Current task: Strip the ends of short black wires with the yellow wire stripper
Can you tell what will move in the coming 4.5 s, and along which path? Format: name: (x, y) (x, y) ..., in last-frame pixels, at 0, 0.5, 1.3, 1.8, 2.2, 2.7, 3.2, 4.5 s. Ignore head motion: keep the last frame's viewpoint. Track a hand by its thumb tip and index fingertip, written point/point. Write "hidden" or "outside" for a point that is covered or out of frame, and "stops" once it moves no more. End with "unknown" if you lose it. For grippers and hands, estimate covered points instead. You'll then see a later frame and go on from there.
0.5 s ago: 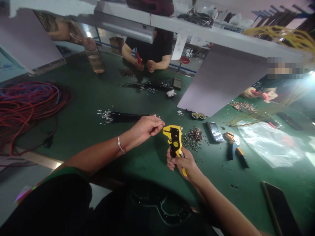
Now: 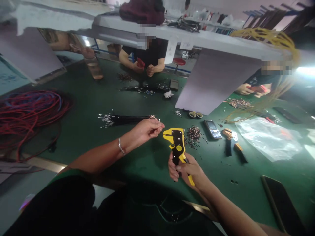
yellow and black wire stripper: (179, 147) (185, 151) (195, 152) (164, 166) (193, 147) (197, 130) (198, 132) (187, 145)
short black wire: (161, 125) (165, 129) (162, 119) (162, 122) (164, 125) (171, 133) (168, 133) (166, 132)
left hand: (160, 129)/(161, 128) (165, 131)/(166, 132) (163, 122)/(164, 123) (163, 123)/(164, 124) (162, 125)/(162, 125) (168, 136)/(171, 136) (163, 127)/(169, 132) (165, 133)/(163, 134)
right hand: (175, 169)/(173, 160) (185, 176)/(181, 165) (194, 176)/(188, 161) (171, 177)/(165, 162) (187, 159)/(183, 147) (184, 145)/(182, 131) (182, 145)/(182, 132) (181, 161)/(175, 149)

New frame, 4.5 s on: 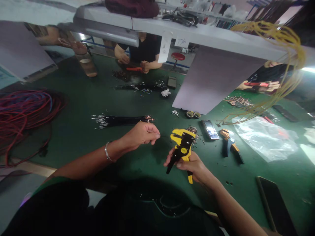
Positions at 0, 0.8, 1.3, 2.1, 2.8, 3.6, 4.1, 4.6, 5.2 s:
yellow and black wire stripper: (184, 150) (180, 153) (181, 153) (181, 156) (179, 155) (175, 156) (174, 157) (172, 157) (170, 158)
short black wire: (161, 136) (162, 139) (161, 139) (161, 140) (159, 138) (156, 130) (162, 133) (161, 130) (160, 130)
left hand: (160, 137)/(159, 138) (161, 139)/(159, 141) (161, 140)/(159, 141) (159, 141)/(159, 143) (158, 140)/(159, 141) (157, 131)/(158, 130) (161, 132)/(162, 133) stops
right hand: (177, 166)/(171, 154) (175, 172)/(169, 160) (177, 172)/(170, 161) (178, 173)/(172, 164) (176, 167)/(172, 165) (169, 162)/(170, 164) (170, 165)/(169, 165) (169, 167)/(168, 165) (167, 168)/(168, 168)

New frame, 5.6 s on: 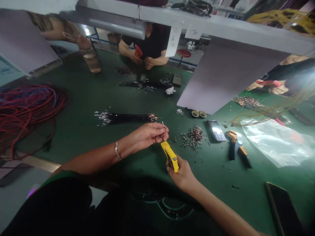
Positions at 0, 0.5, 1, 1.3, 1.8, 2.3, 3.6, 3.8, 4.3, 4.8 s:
yellow and black wire stripper: (171, 158) (171, 152) (179, 150) (182, 151) (193, 146) (172, 154) (185, 151) (184, 154) stops
short black wire: (163, 130) (162, 128) (162, 128) (164, 129) (158, 121) (155, 117) (160, 121) (164, 124) (168, 131) (168, 131)
left hand: (166, 131)/(167, 132) (164, 129)/(164, 128) (163, 131)/(163, 127) (163, 131)/(163, 127) (160, 124)/(159, 120) (157, 120)/(157, 118) (161, 123)/(161, 121) (165, 126)/(165, 124) (168, 130)/(167, 127) (166, 130)/(166, 127)
right hand: (168, 168)/(170, 167) (169, 165)/(168, 162) (174, 168)/(174, 163) (176, 170)/(174, 165) (188, 162)/(186, 154) (173, 171)/(165, 164) (182, 171)/(172, 158) (181, 174)/(172, 162) (181, 175)/(171, 164) (182, 176)/(173, 166)

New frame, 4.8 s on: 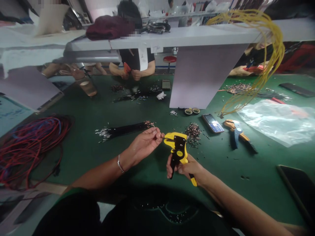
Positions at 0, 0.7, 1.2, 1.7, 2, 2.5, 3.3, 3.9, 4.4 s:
yellow and black wire stripper: (180, 153) (180, 153) (180, 154) (179, 155) (178, 154) (174, 159) (176, 157) (175, 155) (178, 152)
right hand: (181, 174)/(170, 166) (181, 175)/(170, 166) (176, 172)/(171, 167) (174, 172)/(172, 169) (173, 171)/(173, 169) (174, 176)/(172, 172) (175, 176)/(173, 173) (176, 174)/(174, 171) (180, 173)/(176, 169)

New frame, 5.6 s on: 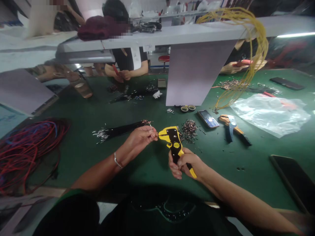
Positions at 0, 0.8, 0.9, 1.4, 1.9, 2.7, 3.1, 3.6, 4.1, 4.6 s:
yellow and black wire stripper: (176, 145) (169, 156) (168, 157) (162, 169) stops
short black wire: (154, 132) (145, 122) (145, 123) (150, 129) (164, 142) (169, 147) (170, 153) (166, 146) (167, 147) (169, 156)
left hand: (155, 132)/(156, 132) (146, 124)/(146, 122) (146, 124)/(146, 123) (151, 128)/(152, 127) (165, 141)/(165, 142) (166, 143)/(165, 145) (170, 154)/(169, 153) (166, 143)/(164, 144) (166, 144)/(165, 144) (169, 159)/(170, 160)

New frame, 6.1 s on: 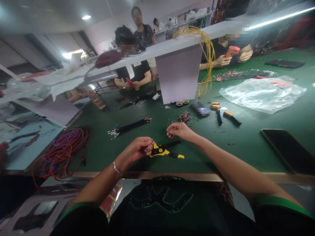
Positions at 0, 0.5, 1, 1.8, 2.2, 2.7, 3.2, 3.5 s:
yellow and black wire stripper: (161, 151) (161, 151) (161, 151) (161, 148) (159, 135) (166, 129) (171, 134) (172, 135)
short black wire: (153, 142) (160, 142) (161, 144) (140, 144) (143, 142) (151, 135) (151, 131) (153, 130)
left hand: (154, 142)/(153, 145) (159, 143)/(158, 146) (160, 145)/(160, 147) (141, 146)/(140, 145) (143, 142)/(143, 143) (152, 135)/(152, 136) (151, 133)/(151, 132) (153, 131)/(154, 130)
right hand: (168, 133)/(167, 133) (164, 137)/(165, 138) (166, 138)/(166, 139) (166, 151)/(163, 145) (165, 138)/(161, 137) (173, 141)/(164, 133) (176, 149)/(168, 139) (176, 150)/(168, 140)

